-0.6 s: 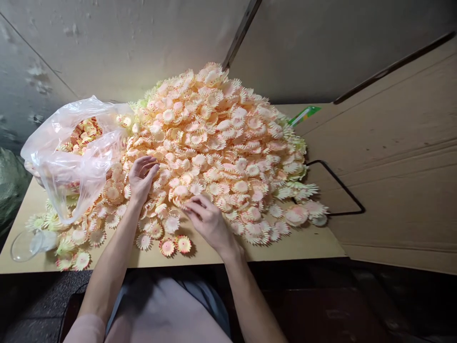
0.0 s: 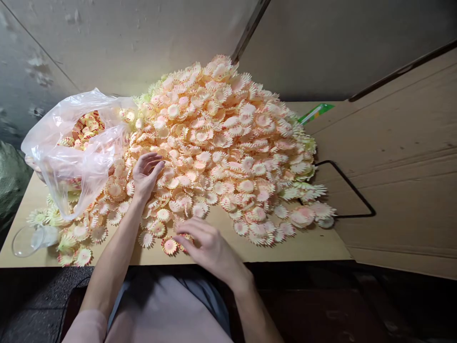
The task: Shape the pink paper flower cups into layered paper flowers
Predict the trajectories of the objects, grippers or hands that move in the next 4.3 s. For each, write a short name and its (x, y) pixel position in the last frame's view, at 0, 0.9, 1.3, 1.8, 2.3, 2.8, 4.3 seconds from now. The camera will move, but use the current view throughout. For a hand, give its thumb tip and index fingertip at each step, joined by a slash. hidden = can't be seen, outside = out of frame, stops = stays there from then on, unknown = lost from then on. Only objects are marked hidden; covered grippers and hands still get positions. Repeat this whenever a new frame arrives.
small stack of red-edged yellow paper flower cups: hidden (187, 174) (174, 166) (172, 166) (173, 167) (166, 165) (167, 169)
left hand: (163, 165)/(157, 157) (165, 165)/(165, 160) (168, 168)/(165, 162) (166, 169)/(169, 166) (170, 169)/(166, 164) (171, 176)/(155, 162) (172, 175)/(169, 162)
right hand: (177, 235)/(175, 238) (193, 170)/(192, 171) (181, 159)/(176, 162) (174, 171)/(176, 167) (177, 166)/(174, 166) (185, 161)/(171, 169) (173, 172)/(173, 167)

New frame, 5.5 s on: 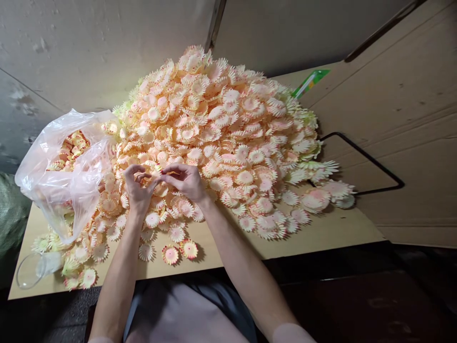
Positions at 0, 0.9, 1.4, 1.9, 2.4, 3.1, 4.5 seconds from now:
small stack of red-edged yellow paper flower cups: (154, 176) (160, 177) stops
left hand: (162, 180)/(143, 169) (164, 187)/(159, 169) (167, 189)/(161, 171) (165, 186)/(159, 171) (165, 186)/(158, 171) (164, 188)/(157, 170) (166, 183)/(164, 185)
right hand: (161, 179)/(162, 175) (169, 177)/(168, 173) (168, 180)/(168, 175) (172, 175)/(171, 172) (170, 178)/(172, 173) (169, 183)/(169, 175) (168, 181)/(171, 177)

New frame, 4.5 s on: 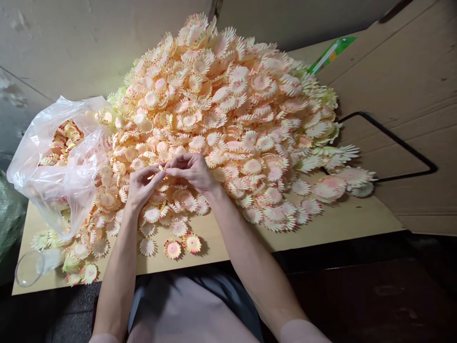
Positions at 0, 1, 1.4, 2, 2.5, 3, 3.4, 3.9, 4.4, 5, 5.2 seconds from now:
small stack of red-edged yellow paper flower cups: (161, 170) (161, 172) (160, 167) (161, 167) (159, 171) (151, 168) (156, 168) stops
left hand: (166, 175)/(163, 178) (160, 176)/(163, 180) (152, 174)/(155, 178) (155, 173)/(159, 176) (166, 172)/(161, 175) (161, 168)/(157, 169) (163, 172)/(159, 171) (167, 173)/(159, 165) (165, 175)/(149, 161) (164, 175)/(156, 160) (165, 176)/(158, 161)
right hand: (167, 173)/(171, 169) (164, 179)/(167, 173) (171, 164)/(172, 160) (167, 167)/(164, 166) (160, 169)/(161, 163) (205, 103)/(215, 100) (163, 151)/(168, 147) (189, 130)/(199, 132) (160, 168)/(161, 161) (165, 166)/(164, 159) (166, 166)/(165, 159)

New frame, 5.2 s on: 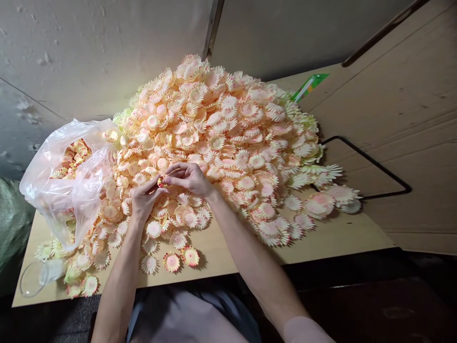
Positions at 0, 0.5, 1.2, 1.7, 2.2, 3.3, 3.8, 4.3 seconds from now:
left hand: (166, 190)/(160, 176) (167, 191)/(165, 178) (170, 193)/(165, 178) (159, 182)/(151, 172) (161, 184)/(161, 183) stops
right hand: (167, 182)/(166, 175) (166, 184)/(168, 175) (168, 181)/(173, 174) (169, 179)/(177, 172) (168, 181)/(172, 175) stops

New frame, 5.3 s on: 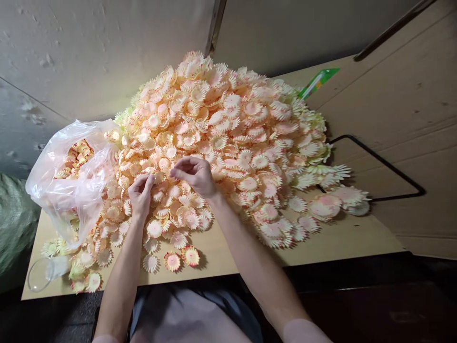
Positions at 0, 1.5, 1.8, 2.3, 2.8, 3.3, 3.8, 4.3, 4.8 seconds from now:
small stack of red-edged yellow paper flower cups: (155, 178) (165, 176) (165, 176) (166, 177) (166, 178) (166, 177) (167, 178) (151, 177) (156, 176)
pale pink paper flower cup: hidden hidden hidden hidden hidden hidden hidden (178, 178) (165, 177)
left hand: (153, 178)/(154, 178) (163, 181)/(164, 180) (163, 181)/(164, 181) (164, 182)/(165, 182) (165, 183)/(166, 182) (165, 182)/(166, 182) (166, 182)/(167, 182) (145, 175)/(147, 177) (153, 178)/(160, 178)
right hand: (170, 174)/(174, 170) (167, 181)/(170, 175) (166, 183)/(169, 176) (168, 183)/(170, 176) (168, 183)/(171, 177) (168, 183)/(171, 177) (168, 184)/(173, 178) (182, 178)/(187, 170) (167, 179)/(170, 178)

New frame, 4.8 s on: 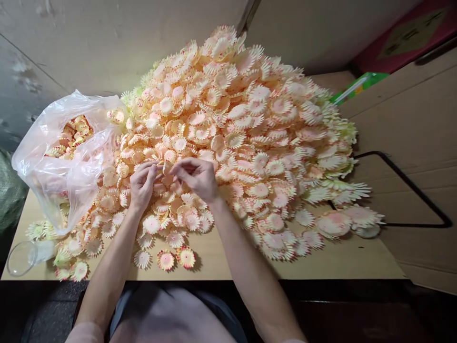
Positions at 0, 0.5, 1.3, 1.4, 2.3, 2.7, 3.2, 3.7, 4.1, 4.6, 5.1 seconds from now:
small stack of red-edged yellow paper flower cups: (159, 167) (156, 163) (169, 174) (169, 174) (154, 169) (139, 163) (166, 172) (169, 176) (170, 177) (156, 166) (147, 163)
pale pink paper flower cup: (169, 170) (213, 159) hidden hidden hidden hidden hidden hidden hidden hidden hidden
pale pink paper flower cup: hidden hidden hidden hidden hidden hidden hidden hidden hidden (176, 171) (189, 163)
left hand: (155, 168)/(163, 169) (153, 167)/(152, 162) (167, 176)/(168, 169) (168, 177)/(168, 170) (154, 171)/(149, 165) (138, 166)/(131, 160) (167, 179)/(161, 168) (172, 183)/(168, 171) (172, 183)/(168, 172) (158, 171)/(152, 164) (149, 165)/(145, 161)
right hand: (171, 172)/(174, 171) (221, 143)/(221, 154) (171, 176)/(173, 170) (172, 176)/(173, 170) (179, 170)/(185, 167) (180, 176)/(180, 169) (173, 176)/(174, 171) (172, 178)/(173, 172) (173, 176)/(176, 170) (186, 168)/(192, 161) (195, 168)/(200, 160)

